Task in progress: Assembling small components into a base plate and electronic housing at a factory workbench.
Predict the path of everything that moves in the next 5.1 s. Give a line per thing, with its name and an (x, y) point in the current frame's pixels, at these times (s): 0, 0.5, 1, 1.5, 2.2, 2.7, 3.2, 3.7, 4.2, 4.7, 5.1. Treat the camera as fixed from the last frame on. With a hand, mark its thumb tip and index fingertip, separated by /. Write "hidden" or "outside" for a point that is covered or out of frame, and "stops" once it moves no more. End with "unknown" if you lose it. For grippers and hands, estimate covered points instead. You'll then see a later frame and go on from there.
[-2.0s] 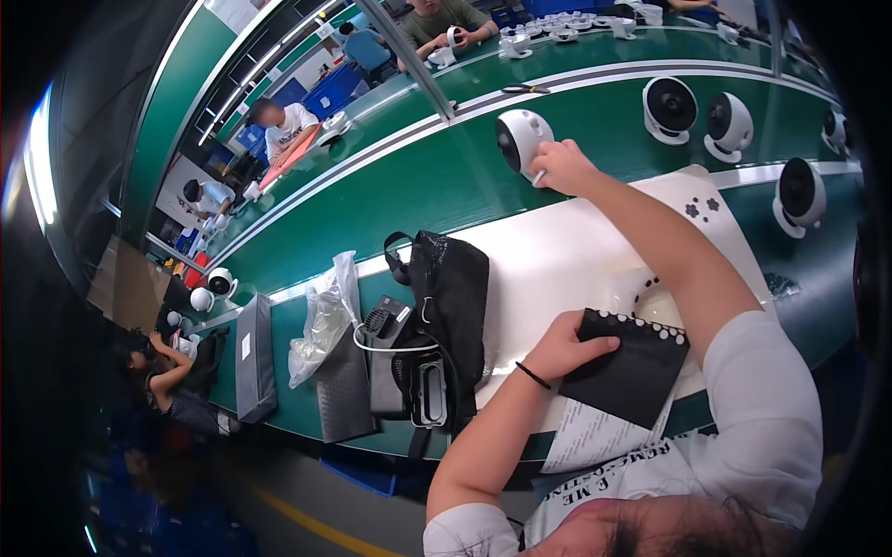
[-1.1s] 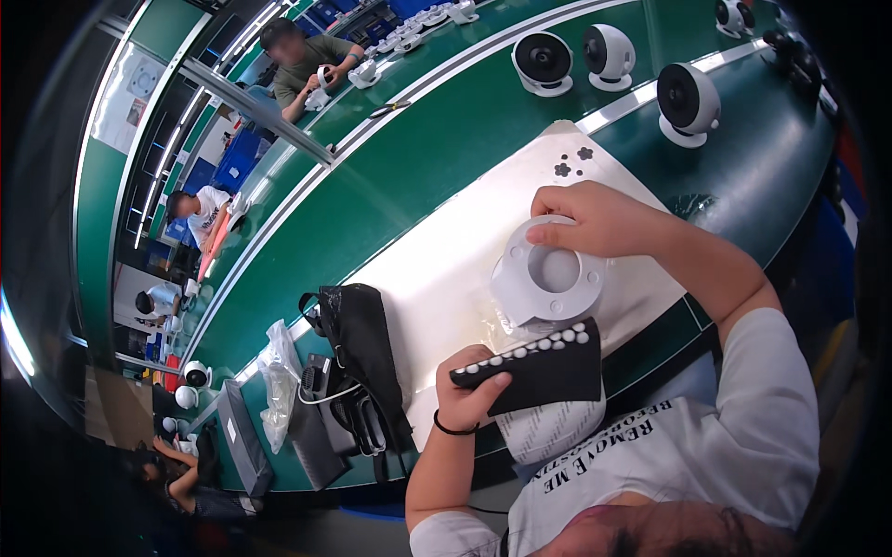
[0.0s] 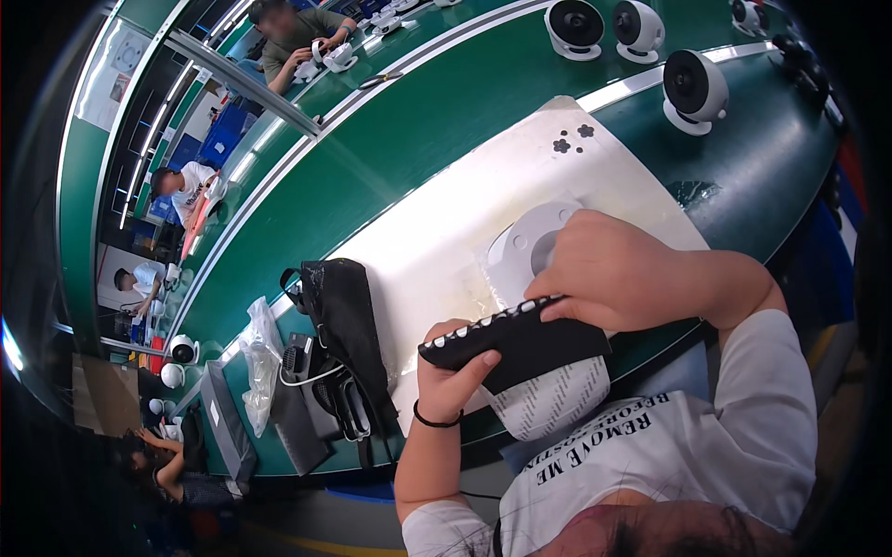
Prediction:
black adhesive pad sheet: (521, 348) (521, 348) (511, 357) (519, 360) (514, 354) (546, 359) (547, 358) (548, 355) stops
left hand: (494, 354)/(474, 329) (489, 356)/(472, 335) (492, 354)/(483, 343) (504, 364)/(494, 348) (505, 364)/(498, 351) (512, 361)/(498, 359) (515, 361)/(499, 363) (516, 360)/(505, 352) (519, 360)/(508, 352) stops
right hand: (558, 321)/(544, 299) (561, 307)/(523, 280) (554, 352)/(511, 362) (550, 358)/(504, 369) (565, 401)/(520, 441) (582, 202)/(530, 111) (586, 206)/(523, 138) (571, 207)/(521, 163) (530, 239)/(471, 203) (542, 235)/(486, 207) (542, 232)/(488, 181)

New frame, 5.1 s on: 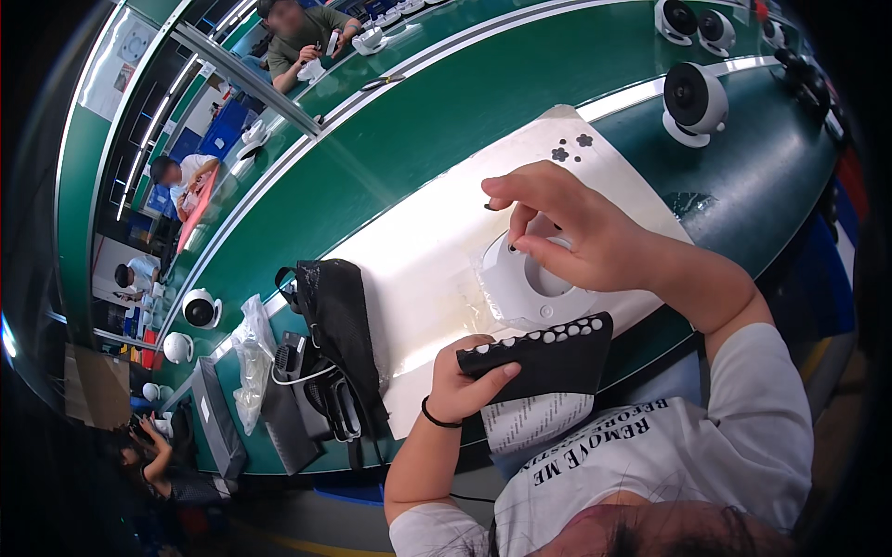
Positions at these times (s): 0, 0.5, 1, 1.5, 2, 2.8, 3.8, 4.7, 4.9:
black adhesive pad sheet: (545, 361) (544, 366) (543, 360) (543, 363) (541, 378) (553, 362) (552, 356) (536, 349) (544, 345)
white round desk fan: (537, 274) (537, 274) (537, 274) (537, 274) (537, 274) (537, 274) (558, 243) (592, 56) (592, 56)
left hand: (514, 365)/(503, 362) (514, 364)/(504, 359) (512, 360)/(504, 351) (513, 360)/(502, 357) (511, 365)/(507, 351) (518, 368)/(511, 357) (526, 344)/(521, 333) (513, 336)/(513, 323) (515, 334)/(515, 320)
right hand: (536, 241)/(485, 189) (546, 306)/(477, 308) (567, 292)/(507, 238) (577, 315)/(527, 299) (545, 354)/(503, 338) (607, 278)/(589, 226) (569, 214)/(560, 207) (598, 148)/(603, 126) (665, 149)/(677, 131)

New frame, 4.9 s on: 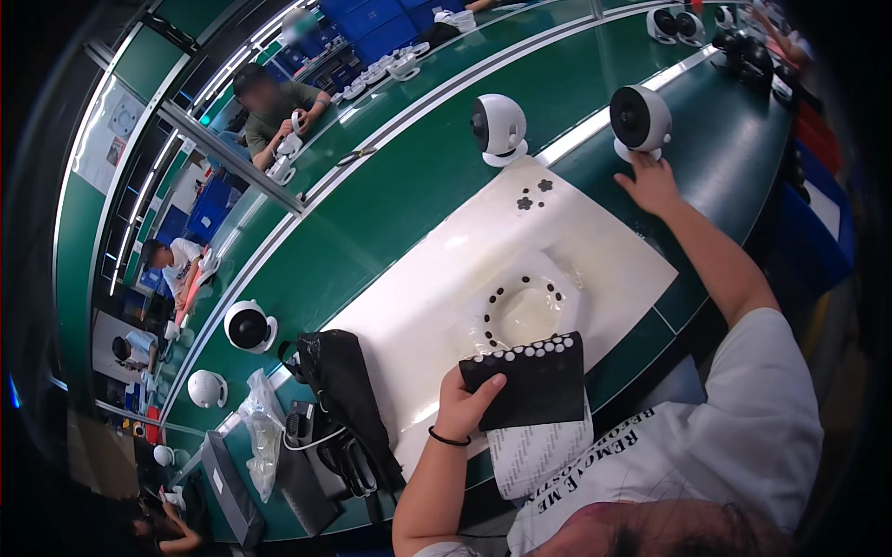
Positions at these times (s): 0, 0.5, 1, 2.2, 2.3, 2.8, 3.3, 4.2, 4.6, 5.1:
black adhesive pad sheet: (530, 383) (533, 385) (533, 391) (510, 413) (510, 417) (510, 417) (512, 415) (520, 396) (511, 402) (509, 401)
white round desk fan: (640, 123) (614, 180) (507, 313) (494, 312) stops
left hand: (501, 378)/(500, 366) (505, 378)/(503, 368) (509, 391)/(500, 394) (506, 393)/(499, 394) (504, 395)/(499, 395) (502, 395)/(500, 390) (500, 394)/(502, 388) (489, 396)/(474, 377) (491, 394)/(478, 397) (484, 402)/(469, 400)
right hand: (618, 177)/(627, 157) (607, 174)/(613, 156) (507, 271)/(505, 260) (500, 401)/(461, 404) (501, 406)/(458, 412) (499, 405)/(452, 411) (502, 411)/(459, 420) (507, 360)/(456, 352) (499, 386)/(451, 373) (512, 377)/(440, 350)

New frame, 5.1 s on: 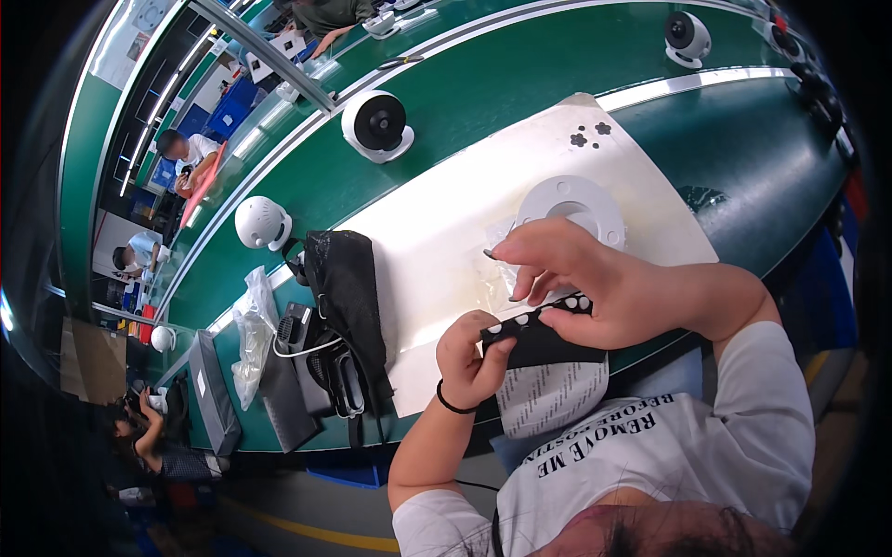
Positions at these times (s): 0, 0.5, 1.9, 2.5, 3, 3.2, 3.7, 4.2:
black adhesive pad sheet: (546, 338) (539, 344) (571, 327) (573, 328) (571, 331) (567, 336) (552, 332) (546, 341)
left hand: (509, 335)/(493, 329) (508, 336)/(491, 332) (520, 325)/(514, 312) (527, 328)/(523, 306) (531, 327)/(528, 306) (530, 325)/(527, 305) (510, 326)/(507, 307) (509, 327)/(504, 309)
right hand: (559, 311)/(497, 255) (545, 322)/(503, 299) (564, 194)/(521, 115) (556, 210)/(513, 159) (540, 234)/(488, 198) (547, 244)/(492, 218) (562, 328)/(540, 288) (558, 338)/(537, 320)

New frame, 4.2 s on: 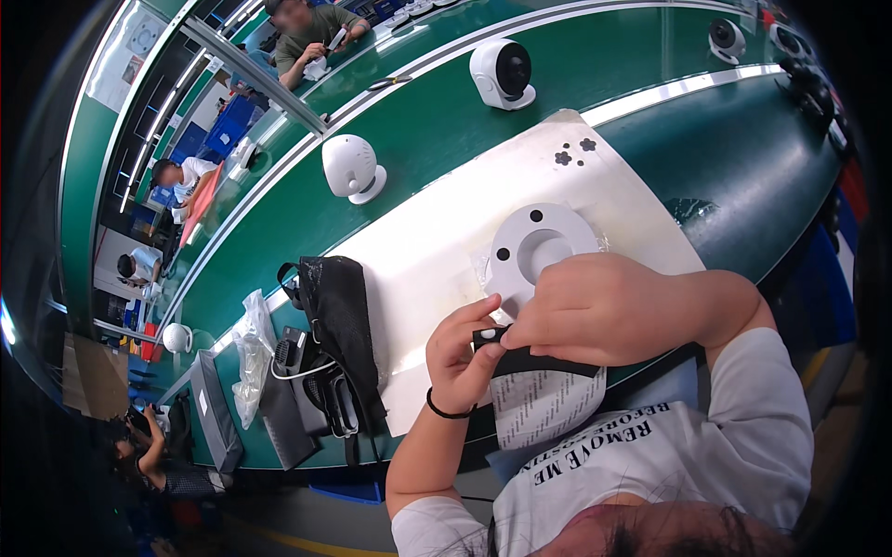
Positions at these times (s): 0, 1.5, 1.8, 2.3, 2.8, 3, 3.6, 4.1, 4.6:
black adhesive pad sheet: (538, 358) (564, 358) (563, 362) (565, 361) (562, 360) (557, 366) (550, 372) (557, 363) (547, 361)
left hand: (502, 345)/(496, 327) (534, 358)/(525, 346) (533, 357)/(528, 341) (530, 354)/(525, 340) (521, 355)/(513, 342) (515, 361)/(511, 347) (510, 366)/(504, 355) (506, 366)/(503, 354) (496, 363)/(495, 350)
right hand: (550, 355)/(528, 338) (575, 305)/(552, 277) (582, 319)/(549, 302) (607, 326)/(557, 311) (601, 319)/(570, 298) (587, 358)/(572, 318) (573, 352)/(566, 326) (613, 287)/(621, 244) (575, 279)/(571, 257)

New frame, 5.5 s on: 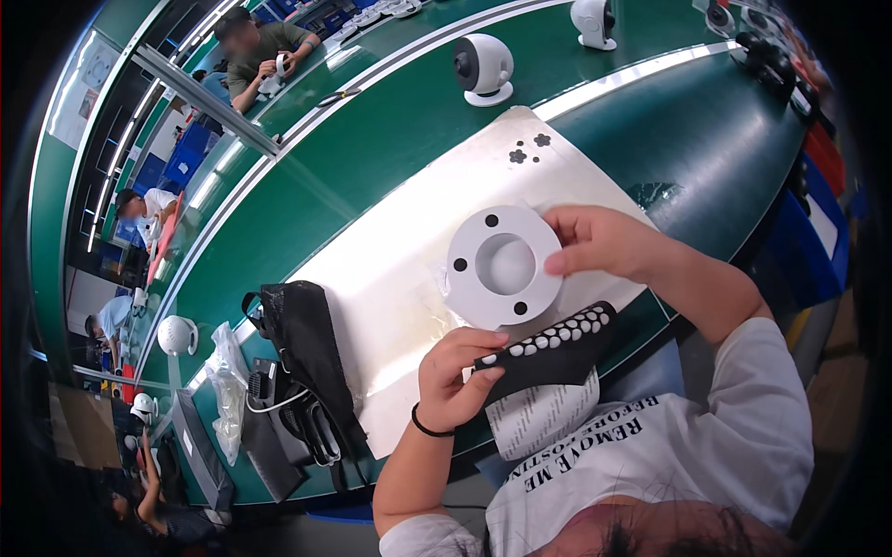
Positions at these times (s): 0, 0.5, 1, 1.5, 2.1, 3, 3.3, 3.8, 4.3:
black adhesive pad sheet: (551, 355) (515, 341) (516, 340) (515, 342) (535, 360) (491, 334) (488, 330) (492, 338) (477, 348)
white round desk fan: (503, 266) (422, 101) (432, 93) stops
white round desk fan: (484, 68) (484, 68) (511, 53) (512, 89) (500, 272) (493, 250) stops
left hand: (499, 366)/(494, 355) (466, 320)/(470, 306) (468, 321)/(472, 306) (467, 323)/(468, 312) (481, 374)/(469, 360) (442, 345)/(416, 333) (444, 351)/(421, 344) (448, 347)/(433, 342) (458, 345)/(445, 343)
right hand: (545, 254)/(530, 231) (436, 149)/(429, 144) (503, 99)/(513, 78) (513, 93)/(519, 77) (491, 243)/(493, 225) (518, 299)/(508, 274) (534, 285)/(496, 240) (543, 304)/(504, 295) (539, 347)/(502, 354)

